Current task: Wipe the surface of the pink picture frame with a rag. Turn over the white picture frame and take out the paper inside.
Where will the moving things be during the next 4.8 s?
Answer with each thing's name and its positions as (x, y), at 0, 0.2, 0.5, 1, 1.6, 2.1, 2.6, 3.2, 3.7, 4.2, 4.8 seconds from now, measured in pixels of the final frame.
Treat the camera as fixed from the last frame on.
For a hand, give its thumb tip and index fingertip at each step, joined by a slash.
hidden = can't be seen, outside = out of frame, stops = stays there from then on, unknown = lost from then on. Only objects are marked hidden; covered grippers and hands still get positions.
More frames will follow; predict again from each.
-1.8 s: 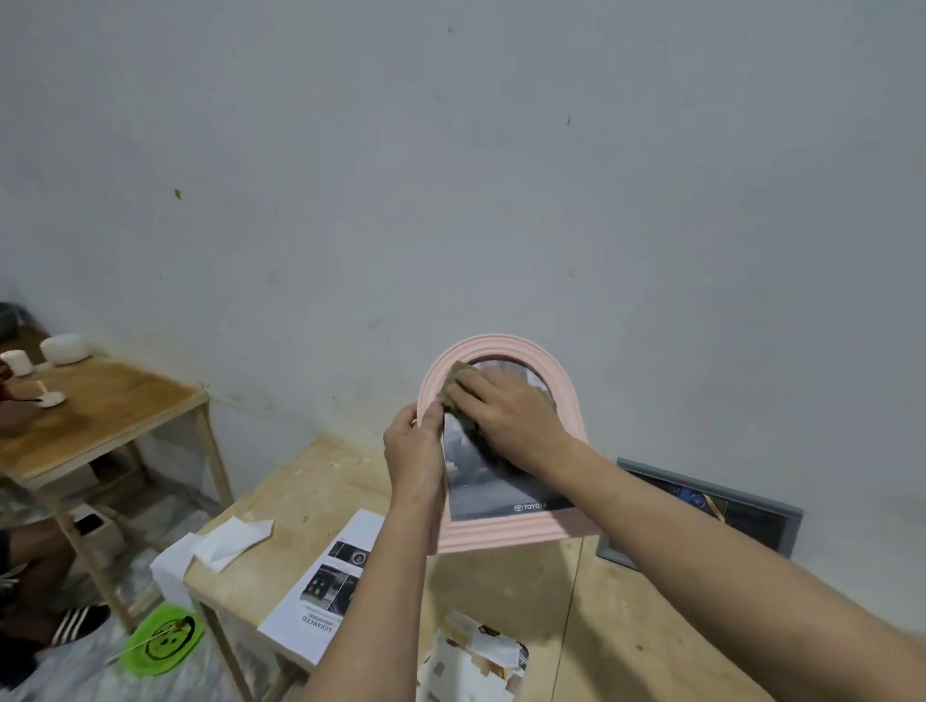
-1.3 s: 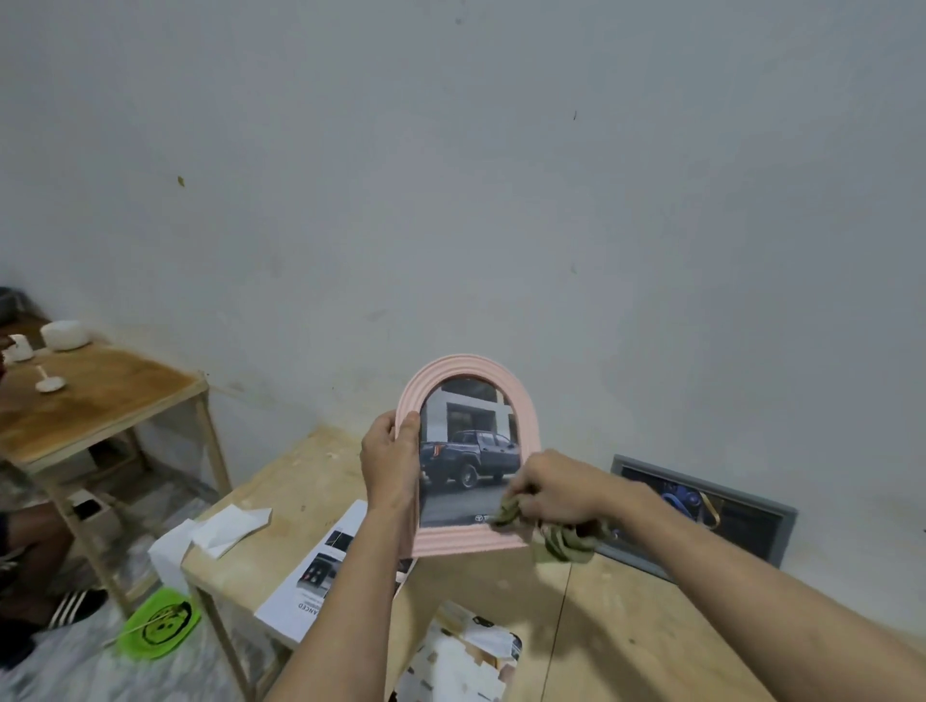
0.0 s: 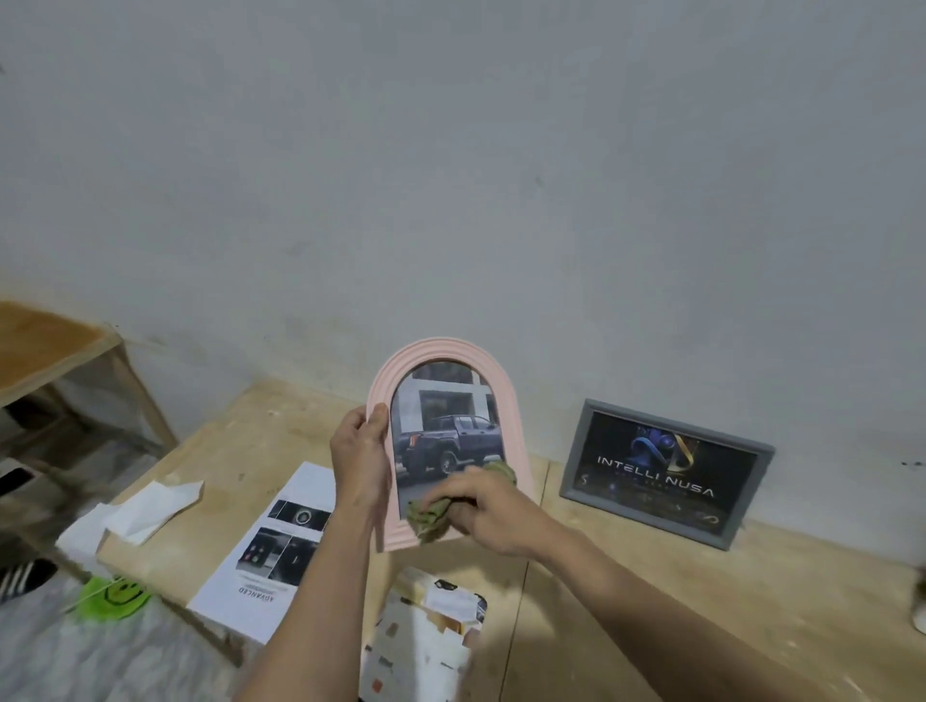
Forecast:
pink arched picture frame: (447, 441) (456, 456) (442, 452) (442, 457) (499, 472) (765, 512) (844, 530) (813, 527) (844, 519) stops
green rag: (451, 504) (485, 463) (515, 419) (527, 455) (519, 458) stops
left hand: (381, 409)/(394, 415) (402, 424)/(410, 429) (400, 420)/(405, 426) (405, 425)/(410, 430) (449, 435)/(457, 439) (717, 490)/(708, 468) (807, 508)/(796, 496) (788, 507)/(773, 498) (836, 518)/(813, 495) outside outside
right hand: (458, 505)/(429, 500) (483, 450)/(461, 436) (522, 408)/(501, 402) (499, 463)/(486, 455) (563, 465)/(556, 460) (881, 538)/(870, 529) outside (913, 541)/(894, 531) outside outside outside

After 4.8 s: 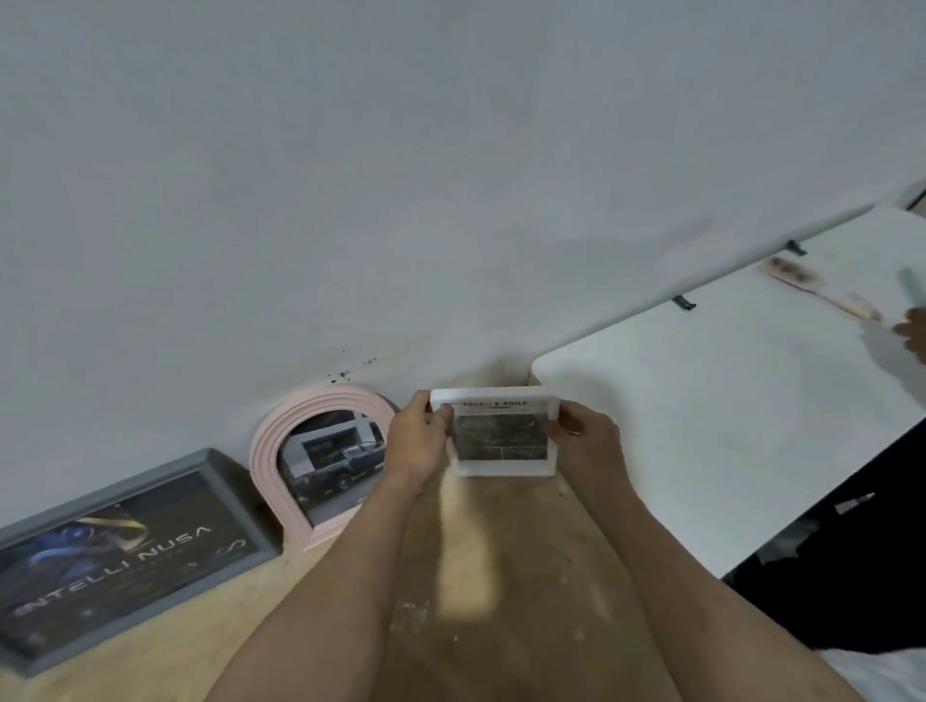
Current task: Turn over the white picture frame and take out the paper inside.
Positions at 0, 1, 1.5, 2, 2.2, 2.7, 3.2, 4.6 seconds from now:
white picture frame: (496, 431) outside outside outside outside outside outside outside
left hand: (446, 406)/(449, 407) outside outside outside outside outside outside outside
right hand: (544, 420)/(539, 410) outside outside outside outside outside outside outside

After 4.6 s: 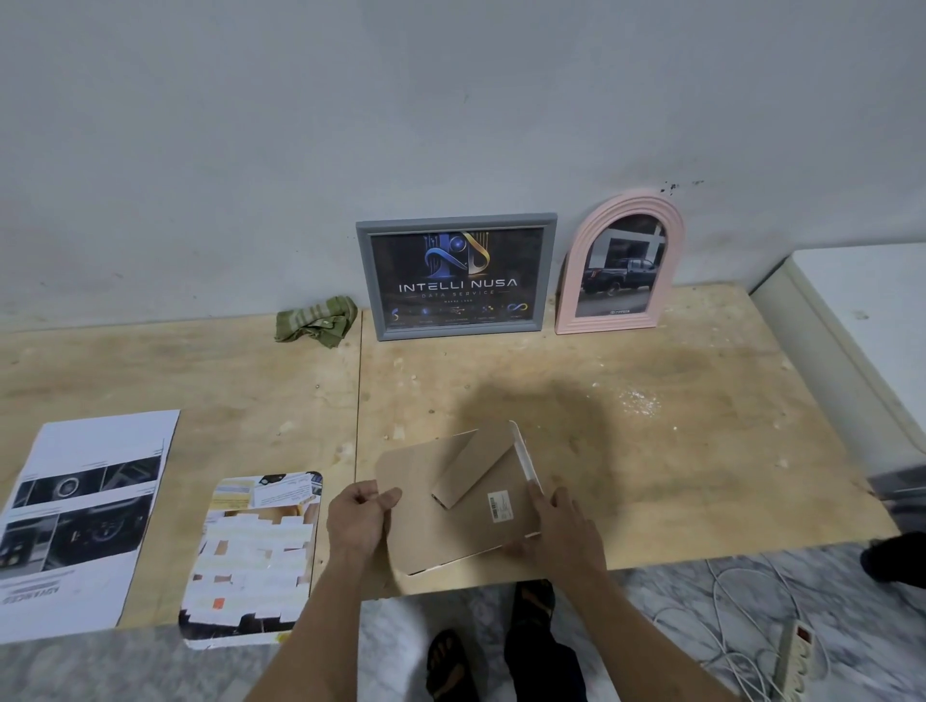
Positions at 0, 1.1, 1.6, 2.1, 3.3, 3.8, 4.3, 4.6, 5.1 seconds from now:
brown back panel with stand: (456, 499) (435, 502) (583, 458) (640, 421) stops
dark photo paper with white cross patch: hidden (514, 460) (460, 493) (460, 493) (473, 491) (473, 491) (455, 469) (330, 443) (60, 523)
left hand: (398, 496)/(388, 496) (362, 499)/(362, 494) (504, 460)/(510, 438) (575, 425)/(577, 410) (405, 513)/(400, 502) (422, 496)/(403, 457) (411, 491)/(400, 486) (290, 521)/(279, 528) (42, 600)/(35, 618)
right hand: (508, 532)/(533, 475) (519, 488)/(524, 486) (661, 468)/(652, 460) (706, 430)/(697, 425) (559, 521)/(541, 486) (556, 520)/(539, 484) (529, 469)/(531, 468) (419, 427)/(430, 432) (140, 450)/(148, 447)

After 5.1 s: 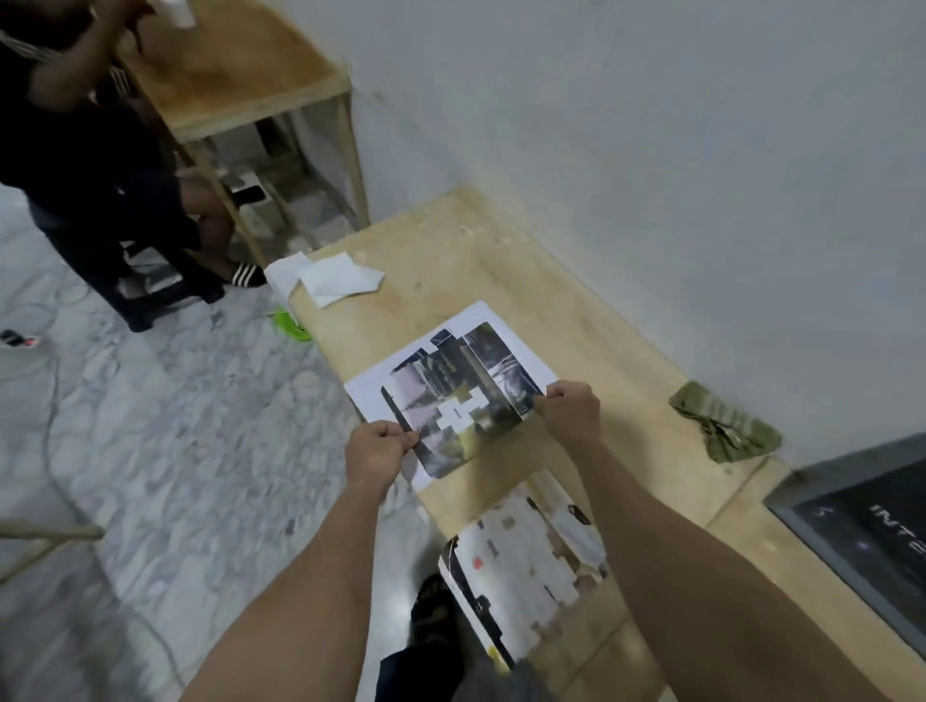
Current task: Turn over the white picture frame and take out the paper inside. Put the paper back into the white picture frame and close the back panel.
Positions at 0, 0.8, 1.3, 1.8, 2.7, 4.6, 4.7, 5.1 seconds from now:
dark photo paper with white cross patch: (460, 400) (441, 395) stops
photo paper with white patchwork back: (524, 567) (524, 566) (556, 576) outside outside outside outside hidden
left hand: (416, 439)/(408, 449) (455, 537)/(433, 560) (481, 597)/(466, 611) (673, 684)/(671, 687) outside/(746, 686) (706, 698)/(723, 698) (691, 696)/(714, 696) outside
right hand: (540, 407)/(551, 415) (567, 495)/(575, 489) (620, 546)/(630, 560) outside outside unknown

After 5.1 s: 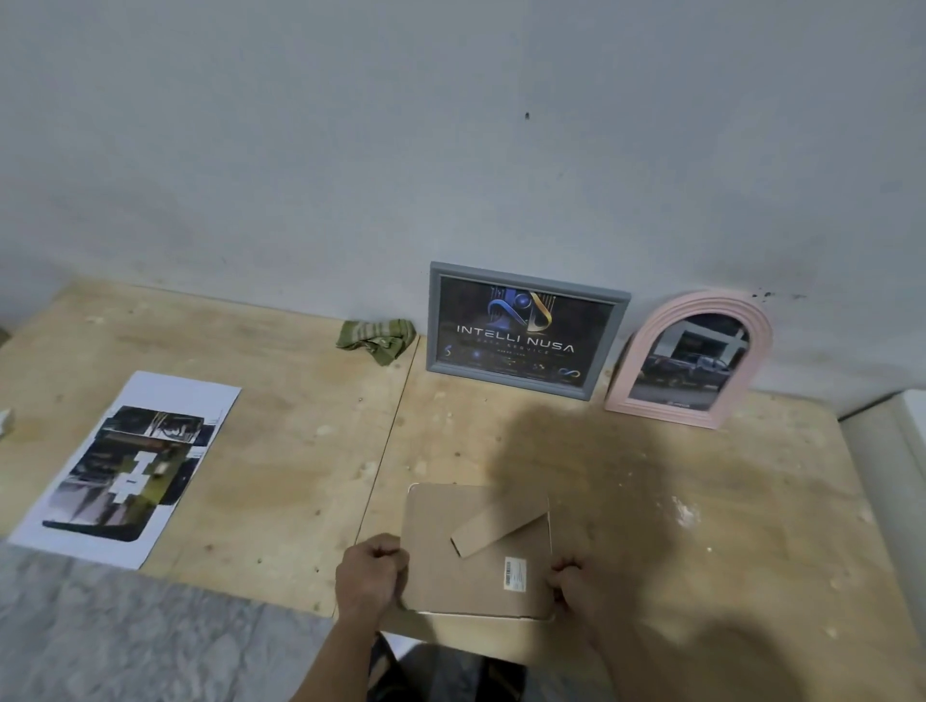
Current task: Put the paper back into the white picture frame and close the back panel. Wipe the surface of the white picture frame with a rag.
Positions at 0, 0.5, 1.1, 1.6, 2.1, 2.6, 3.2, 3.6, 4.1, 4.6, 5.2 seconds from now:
green rag: (376, 339) (376, 339) (376, 339) (376, 339) (376, 339) (376, 339) (376, 339) (376, 339) (351, 326) (323, 278) (236, 397)
white picture frame: (476, 554) (476, 554) (480, 552) (490, 476) (475, 464) (394, 451) (306, 370) (288, 352) (275, 370) (286, 362) (227, 340)
brown back panel with stand: (476, 551) (475, 560) (482, 554) (496, 484) (479, 485) (353, 482) hidden hidden hidden hidden hidden
photo paper with white patchwork back: hidden hidden hidden hidden hidden hidden (236, 384) (232, 356) (250, 351) (256, 344) (155, 342)
left hand: (402, 560)/(413, 549) (402, 569)/(406, 565) (414, 567)/(413, 562) (430, 528)/(437, 491) (402, 448)/(413, 445) (287, 425)/(301, 418) (195, 392)/(211, 390) (177, 385)/(186, 387) (195, 364)/(207, 366) (198, 354)/(216, 353) (84, 355)/(107, 356)
right hand: (549, 584)/(546, 577) (560, 597)/(548, 592) (540, 562)/(536, 580) (550, 521)/(546, 502) (549, 444)/(540, 442) (442, 423)/(435, 425) (207, 461)/(201, 440) (292, 342)/(287, 401) (357, 335)/(363, 312) (335, 270)/(335, 274) (236, 374)/(214, 394)

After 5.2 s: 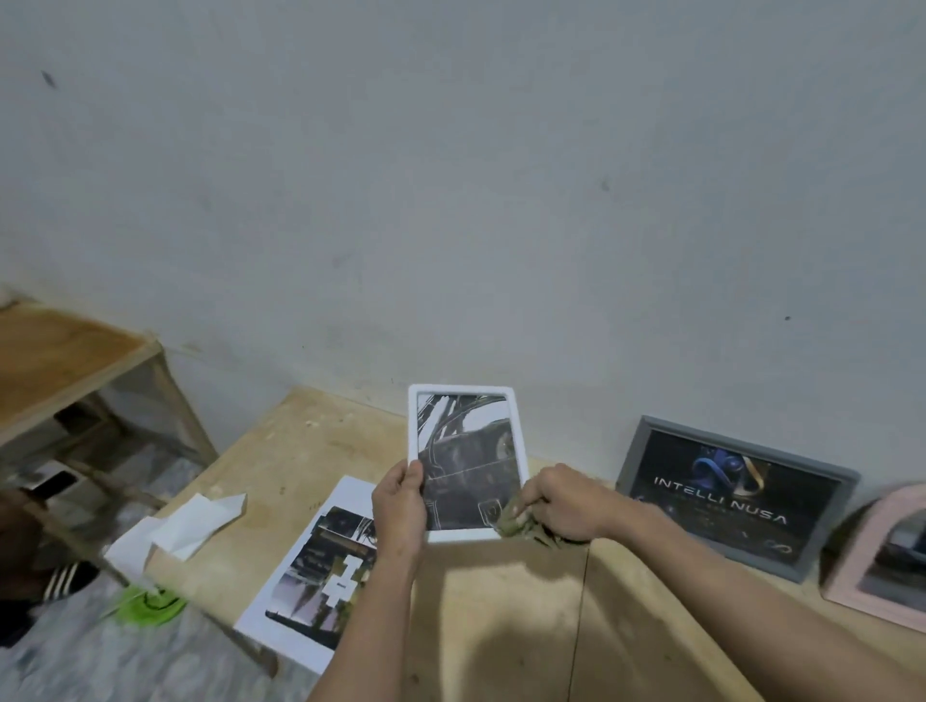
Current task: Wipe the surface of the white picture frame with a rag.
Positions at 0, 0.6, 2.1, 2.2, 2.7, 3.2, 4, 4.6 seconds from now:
green rag: (532, 522) (518, 510) (401, 408) (410, 439) (511, 442) (388, 433) (475, 475) (469, 315)
white picture frame: (467, 463) (458, 442) (449, 381) (452, 392) (445, 398) (425, 389) (408, 396) (476, 388)
photo paper with white patchwork back: (467, 462) (458, 442) (449, 378) (452, 388) (445, 398) (425, 386) (408, 394) (472, 388)
left hand: (418, 465)/(440, 470) (400, 436)/(421, 442) (379, 391)/(397, 398) (385, 394)/(393, 413) (379, 398)/(399, 397) (354, 395)/(377, 394) (329, 400)/(356, 407) (387, 375)/(416, 395)
right hand: (540, 502)/(512, 516) (521, 476)/(490, 490) (438, 428)/(401, 411) (445, 452)/(406, 444) (523, 423)/(485, 427) (421, 446)/(381, 432) (485, 464)/(479, 469) (464, 320)/(432, 258)

